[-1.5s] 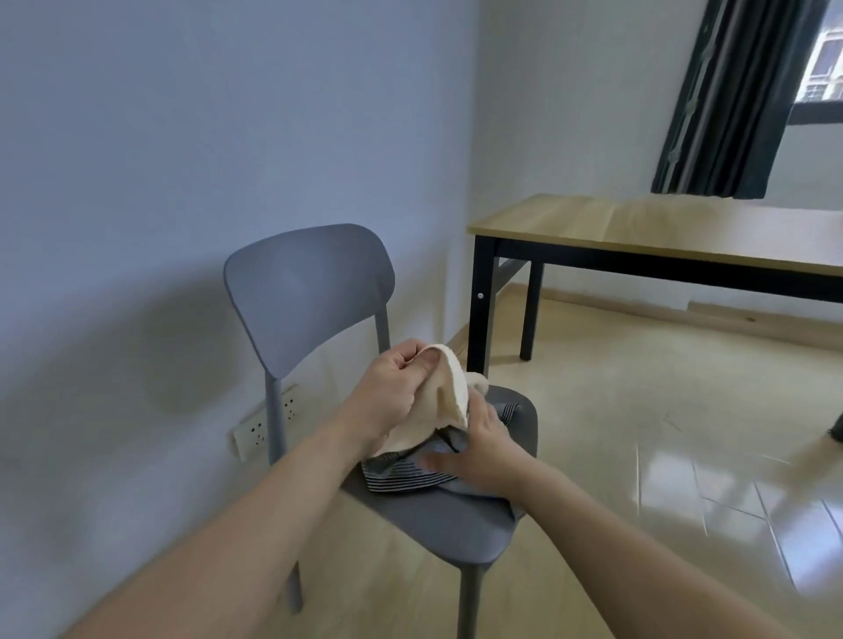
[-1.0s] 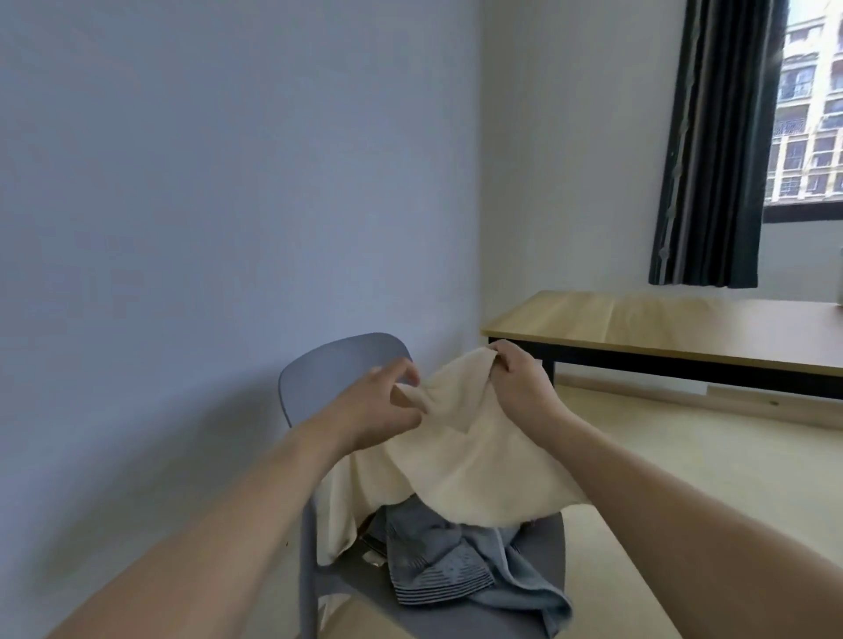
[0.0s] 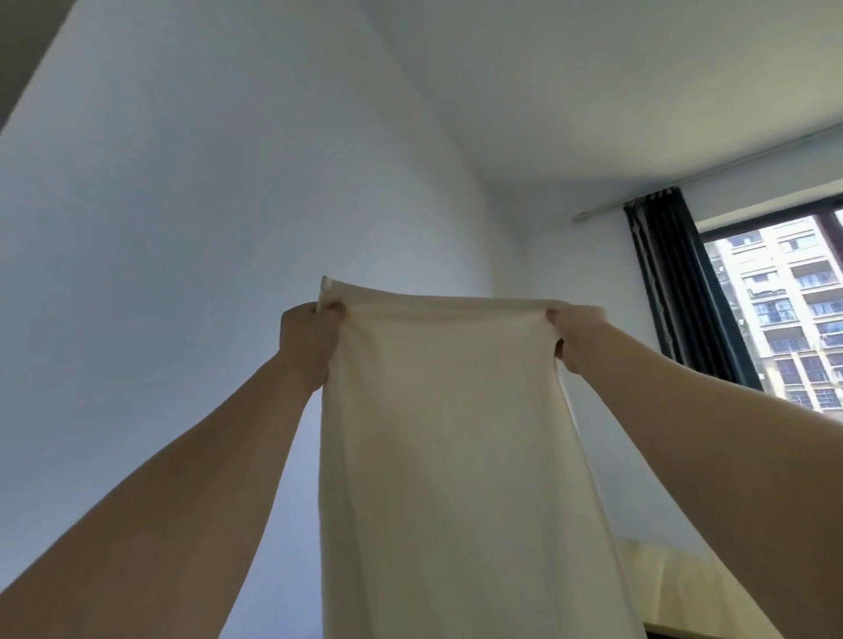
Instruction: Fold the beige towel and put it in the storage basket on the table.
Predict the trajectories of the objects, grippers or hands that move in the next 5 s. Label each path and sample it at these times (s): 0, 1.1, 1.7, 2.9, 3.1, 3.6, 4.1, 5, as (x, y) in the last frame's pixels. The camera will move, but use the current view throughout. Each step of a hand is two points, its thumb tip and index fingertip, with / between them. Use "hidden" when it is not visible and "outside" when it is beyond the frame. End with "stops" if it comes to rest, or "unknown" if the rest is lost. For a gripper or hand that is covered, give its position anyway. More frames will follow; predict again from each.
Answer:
beige towel: (454, 481) (449, 470) (448, 480) (491, 556) (479, 556) (494, 583) outside outside
left hand: (339, 310)/(337, 317) (424, 263)/(454, 268) (449, 276)/(429, 265) (442, 421)/(443, 416) (435, 412)/(440, 409) (447, 490)/(449, 493) outside outside
right hand: (545, 319)/(539, 318) (508, 299)/(481, 296) (463, 294)/(463, 303) (543, 425)/(537, 424) (524, 407)/(514, 399) (562, 485)/(564, 484) outside outside

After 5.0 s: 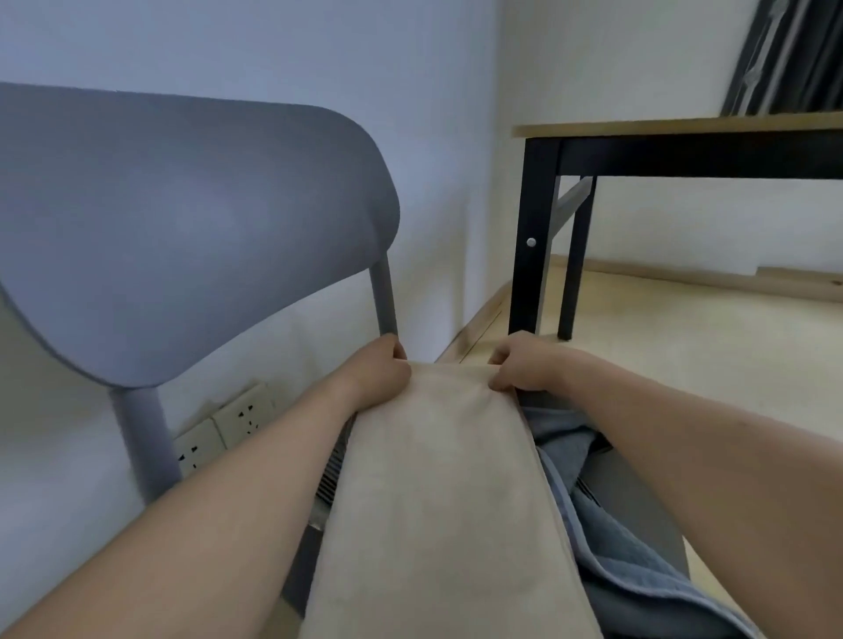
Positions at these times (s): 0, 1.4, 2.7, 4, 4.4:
beige towel: (448, 507) hidden hidden (527, 534) (662, 593)

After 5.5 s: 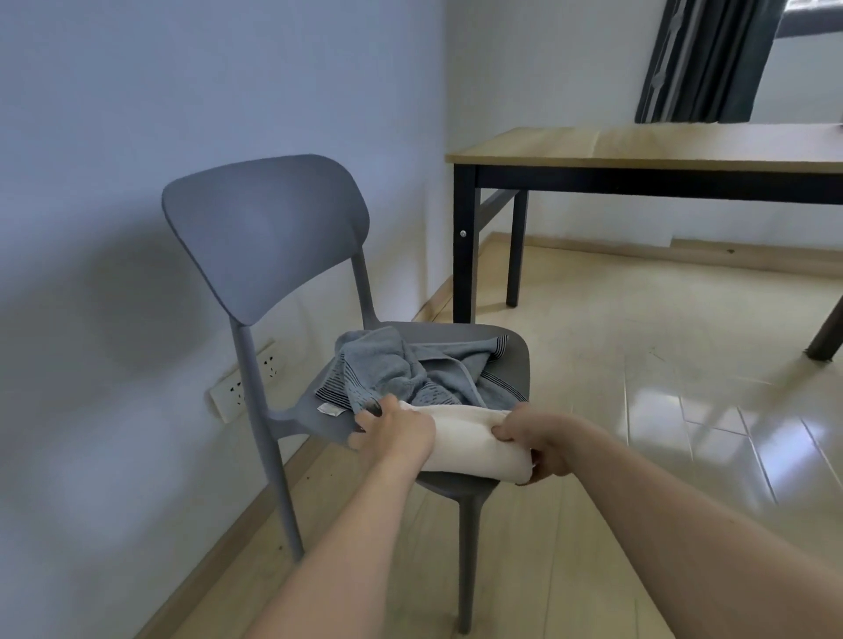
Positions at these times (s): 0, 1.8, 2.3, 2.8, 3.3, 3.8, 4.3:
beige towel: (469, 444) outside outside outside outside outside outside
left hand: (400, 415)/(387, 398) outside outside outside outside outside outside
right hand: (494, 434)/(500, 429) outside outside outside outside outside outside

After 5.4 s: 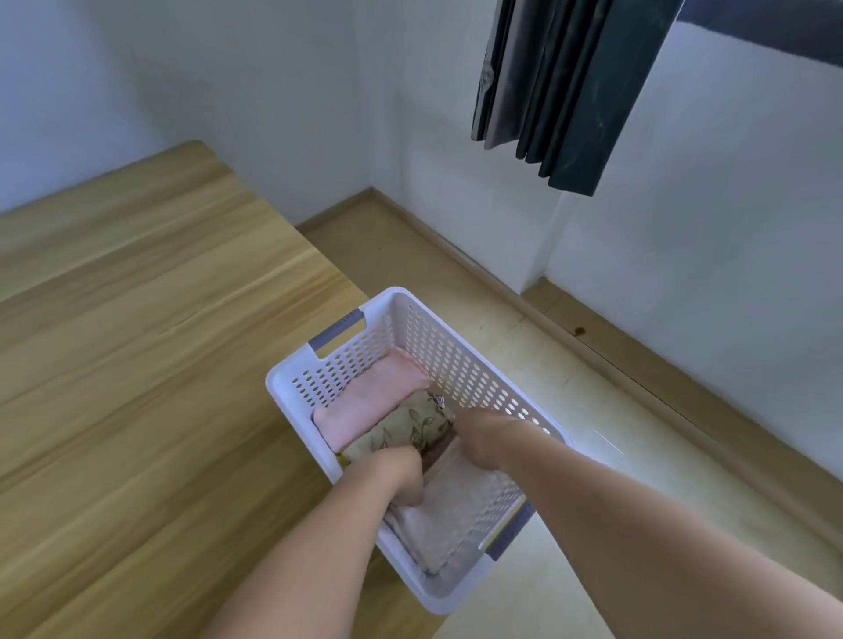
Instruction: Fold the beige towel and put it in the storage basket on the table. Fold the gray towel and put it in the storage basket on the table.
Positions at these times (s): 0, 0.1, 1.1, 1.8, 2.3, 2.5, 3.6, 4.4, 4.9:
left hand: (414, 494)/(404, 493) (410, 490)/(400, 486) outside outside unknown
right hand: (475, 450)/(470, 448) (476, 445)/(473, 444) (199, 570)/(219, 448) unknown

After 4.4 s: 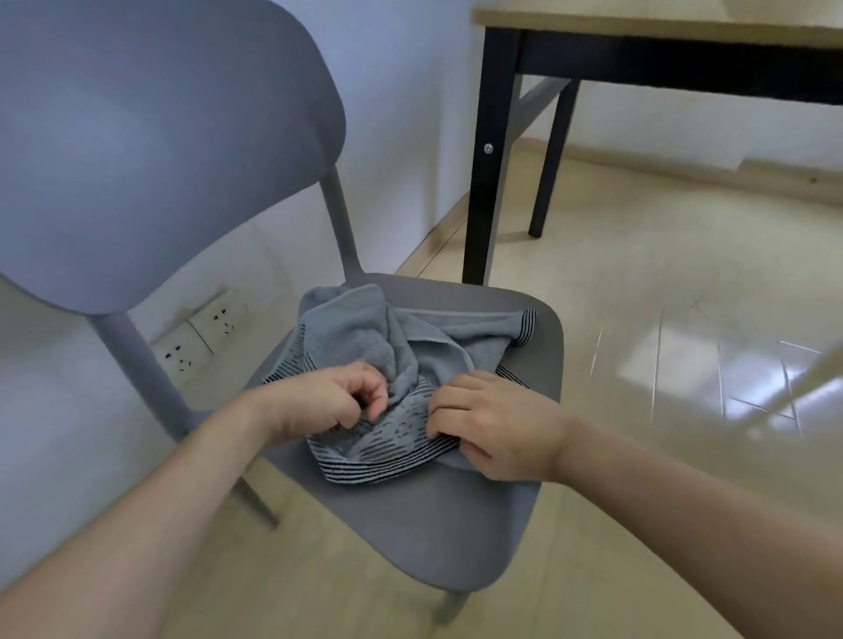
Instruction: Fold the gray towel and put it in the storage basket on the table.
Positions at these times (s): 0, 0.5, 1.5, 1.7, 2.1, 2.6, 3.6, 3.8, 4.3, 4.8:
gray striped towel: (395, 382) (423, 412) hidden hidden hidden hidden hidden hidden hidden hidden
left hand: (351, 428)/(376, 422) (305, 373)/(310, 393) unknown
right hand: (461, 438)/(434, 436) (471, 325)/(453, 347) unknown

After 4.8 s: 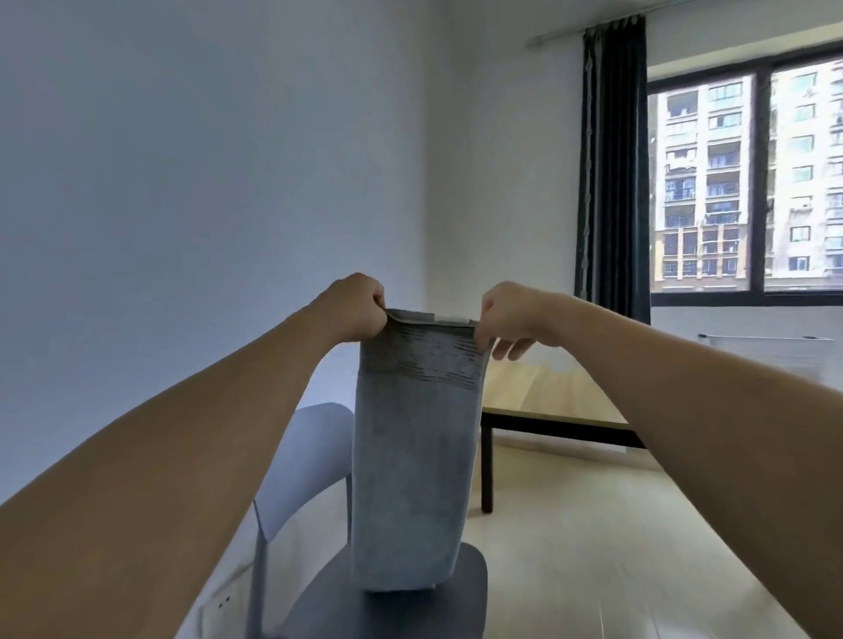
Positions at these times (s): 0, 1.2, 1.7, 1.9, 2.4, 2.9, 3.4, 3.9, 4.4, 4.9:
gray striped towel: (415, 455) (404, 631) (395, 625) (395, 635) (399, 632) (457, 608) (446, 586) (412, 561) outside (412, 594)
left hand: (367, 321)/(380, 321) (372, 565)/(372, 559) (381, 558)/(379, 559) (388, 537)/(398, 532) (406, 476)/(407, 493) (396, 474)/(410, 468) (386, 465)/(392, 463) (359, 577)/(368, 567) (378, 607)/(372, 607) (382, 547)/(384, 544)
right hand: (484, 343)/(485, 334) (425, 555)/(423, 558) (436, 578)/(436, 571) (448, 577)/(442, 580) (472, 551)/(467, 552) (484, 478)/(453, 442) (488, 470)/(482, 469) (454, 574)/(451, 565) (442, 595)/(447, 599) (433, 550)/(435, 544)

